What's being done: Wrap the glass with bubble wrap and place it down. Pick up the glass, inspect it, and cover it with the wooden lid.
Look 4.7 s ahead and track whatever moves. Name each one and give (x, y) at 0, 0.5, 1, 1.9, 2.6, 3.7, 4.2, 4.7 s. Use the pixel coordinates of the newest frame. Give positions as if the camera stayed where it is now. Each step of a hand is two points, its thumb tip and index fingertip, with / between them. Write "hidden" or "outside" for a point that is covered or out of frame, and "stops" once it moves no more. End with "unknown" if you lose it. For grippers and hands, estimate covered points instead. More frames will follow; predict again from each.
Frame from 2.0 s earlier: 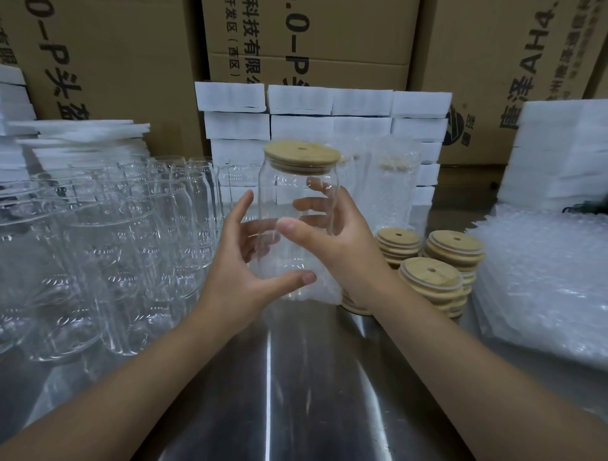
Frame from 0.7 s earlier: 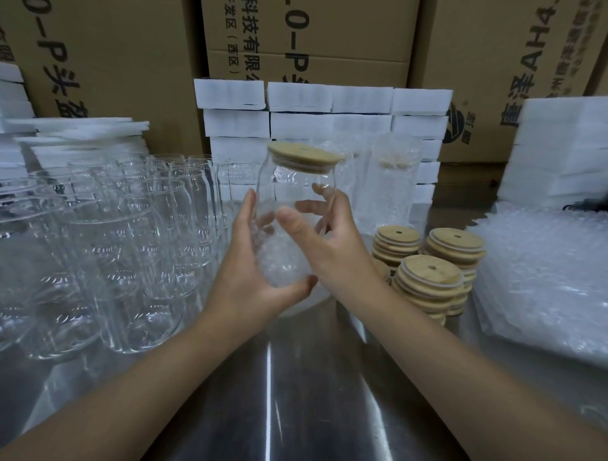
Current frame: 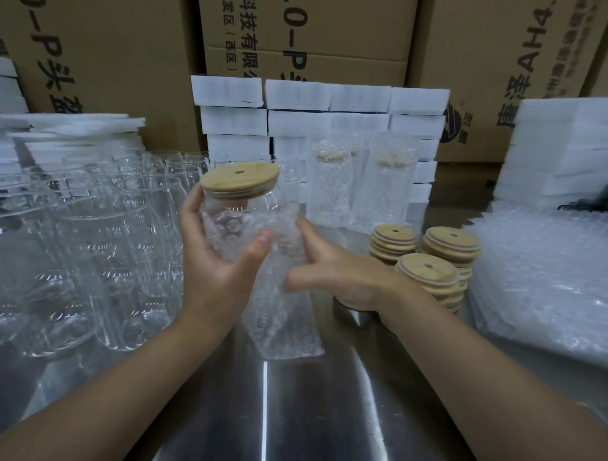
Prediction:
glass jar with wooden lid: (255, 242) (293, 221) (286, 241) (287, 233) (345, 189) (337, 193) stops
bubble wrap pouch: (271, 280) (288, 243) (284, 237) (286, 219) (341, 186) (336, 186) stops
clear glass jar: (118, 273) (118, 273) (118, 273) (118, 273) (118, 273) (118, 273) (118, 273) (228, 226)
left hand: (269, 232)/(215, 180) (302, 253)/(262, 191) (311, 271)/(260, 206) (308, 265)/(276, 204) (303, 277)/(313, 234) (296, 289)/(312, 292) unknown
right hand: (274, 290)/(264, 214) (274, 237)/(300, 188) (276, 227)/(305, 174) (259, 252)/(310, 162) (325, 173)/(366, 145) (236, 221)/(181, 177) (145, 264)/(117, 203) (245, 219)/(270, 205)

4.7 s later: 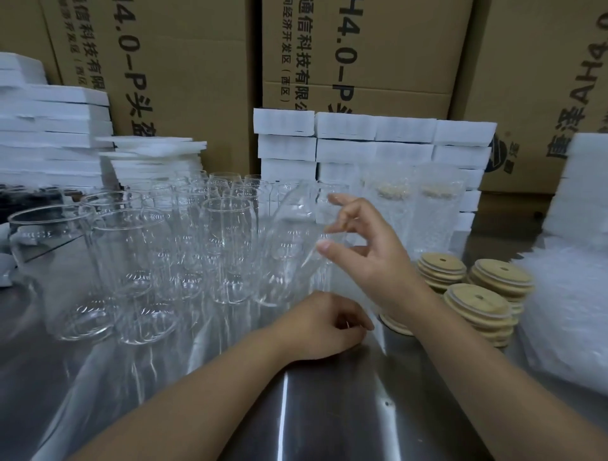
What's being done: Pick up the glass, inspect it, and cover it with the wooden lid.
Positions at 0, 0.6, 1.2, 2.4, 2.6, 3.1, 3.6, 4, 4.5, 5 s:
clear glass jar: (296, 247) (322, 246) (329, 259) (328, 267) (331, 267) (332, 279) (332, 277) (333, 273) (333, 252) (331, 247)
left hand: (357, 331)/(368, 329) (329, 303)/(314, 270) (343, 306)/(309, 249) (334, 295)/(300, 262) (345, 297)/(314, 250) (337, 306)/(307, 239) (333, 313)/(304, 242) (343, 311)/(309, 238) (342, 301)/(328, 247) (337, 288)/(320, 242)
right hand: (314, 243)/(338, 232) (319, 261)/(343, 247) (300, 276)/(340, 224) (293, 279)/(331, 237) (297, 272)/(336, 244) (316, 247)/(342, 224) (353, 234)/(347, 215) (373, 240)/(357, 208) (371, 218)/(352, 216) (358, 228)/(348, 206)

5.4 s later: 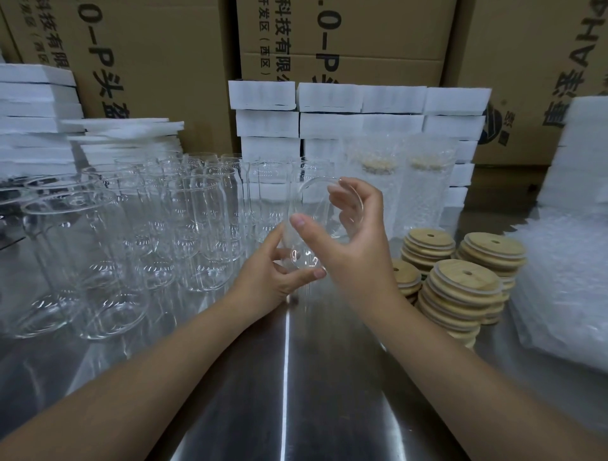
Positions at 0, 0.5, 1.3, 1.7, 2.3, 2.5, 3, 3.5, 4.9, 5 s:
clear glass jar: (320, 223) (324, 228) (300, 231) (297, 234) (297, 241) (295, 238) (306, 235) stops
left hand: (326, 268)/(301, 215) (330, 272)/(295, 208) (302, 228)/(317, 257) (289, 217)/(318, 273) (261, 212)/(318, 282) (259, 214)/(319, 270) (269, 219)/(323, 291) (275, 221)/(331, 297) (277, 221)/(328, 290) (276, 220)/(327, 289)
right hand: (289, 219)/(332, 180) (305, 202)/(344, 190) (304, 212)/(324, 186) (295, 227)/(312, 200) (287, 223)/(302, 200) (271, 235)/(301, 195) (275, 242)/(311, 194) (283, 231)/(317, 194) (329, 203)/(318, 194) (335, 203)/(319, 194)

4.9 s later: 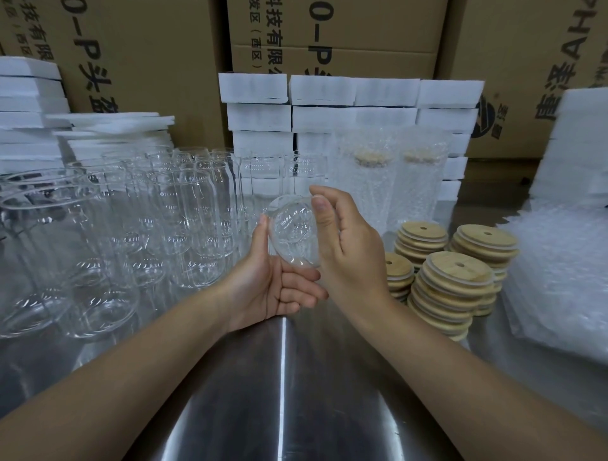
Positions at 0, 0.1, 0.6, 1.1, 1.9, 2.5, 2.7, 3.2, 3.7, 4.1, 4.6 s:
clear glass jar: (300, 229) (301, 229) (303, 229) (300, 224) (305, 218) (330, 227) (346, 215) (343, 208) (338, 203) (339, 207) (343, 203)
left hand: (267, 215)/(321, 284) (267, 214)/(319, 283) (266, 216)/(327, 285) (266, 216)/(328, 286) (278, 216)/(335, 257) (332, 292)/(321, 216) (337, 289)/(319, 226) (315, 244)/(323, 233) (287, 221)/(326, 246) (321, 237)/(320, 230) (337, 268)/(307, 235)
right hand: (319, 195)/(310, 186) (326, 195)/(310, 187) (305, 201)/(308, 188) (272, 231)/(298, 183) (319, 208)/(308, 190) (301, 199)/(356, 168) (344, 181)/(374, 174) (327, 186)/(364, 176) (317, 186)/(359, 178) (316, 190)/(367, 176) (320, 180)/(373, 170)

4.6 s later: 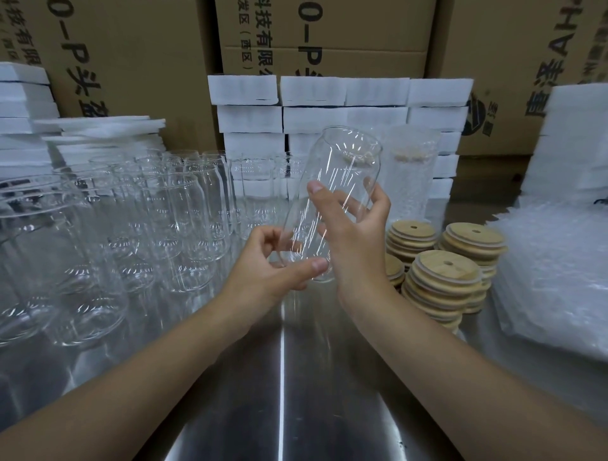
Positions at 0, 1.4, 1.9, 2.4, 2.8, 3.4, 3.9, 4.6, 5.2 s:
clear glass jar: (331, 204) (342, 204) (341, 207) (335, 205) (332, 203) (277, 237) (268, 231) (270, 232) (292, 244)
round wooden lid: (391, 266) (391, 266) (391, 266) (391, 266) (391, 266) (391, 266) hidden hidden (376, 178)
left hand: (325, 270)/(296, 236) (333, 279)/(298, 214) (328, 266)/(299, 242) (293, 238)/(316, 253) (280, 228)/(329, 270) (304, 258)/(287, 226) (297, 247)/(252, 212) (301, 250)/(254, 212) (323, 278)/(283, 212)
right hand: (307, 181)/(360, 170) (343, 172)/(363, 184) (339, 173)/(357, 187) (341, 173)/(344, 184) (340, 170)/(336, 181) (269, 217)/(298, 187) (335, 282)/(346, 245) (339, 280)/(337, 242) (354, 147)/(392, 168)

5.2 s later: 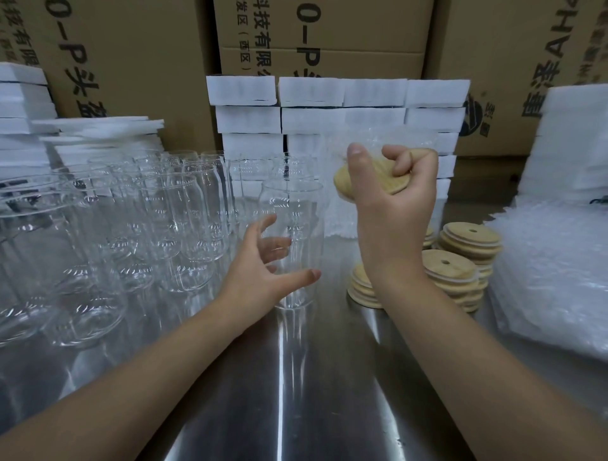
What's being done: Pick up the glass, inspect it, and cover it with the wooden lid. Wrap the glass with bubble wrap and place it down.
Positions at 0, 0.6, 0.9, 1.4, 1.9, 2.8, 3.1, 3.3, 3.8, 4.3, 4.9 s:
clear glass jar: (291, 243) (318, 252) (316, 253) (312, 253) (314, 253) (309, 254) (311, 253) (308, 249) (252, 205) (257, 209) (249, 206)
round wooden lid: (373, 178) (337, 193) (333, 196) (324, 197) (326, 195) (316, 193) (319, 194) (317, 188) (236, 138) (239, 139) (230, 136)
bubble wrap pouch: hidden hidden hidden (584, 255) (584, 255) (586, 253) (564, 251) (523, 189) (328, 283) (317, 286) (306, 304)
left hand: (322, 277)/(281, 212) (340, 300)/(312, 210) (338, 301)/(312, 211) (338, 298)/(308, 210) (337, 295)/(311, 213) (334, 293)/(298, 212) (333, 294)/(299, 212) (332, 287)/(295, 205) (300, 239)/(231, 167) (301, 242)/(238, 172) (295, 235)/(230, 171)
right hand: (351, 147)/(389, 168) (330, 160)/(363, 194) (329, 178)/(331, 182) (313, 184)/(295, 177) (290, 192)/(283, 172) (567, 190)/(564, 200) (547, 243)/(544, 242) (534, 174)/(523, 167) (302, 249)/(290, 250) (263, 322)/(272, 289) (272, 326)/(286, 311)

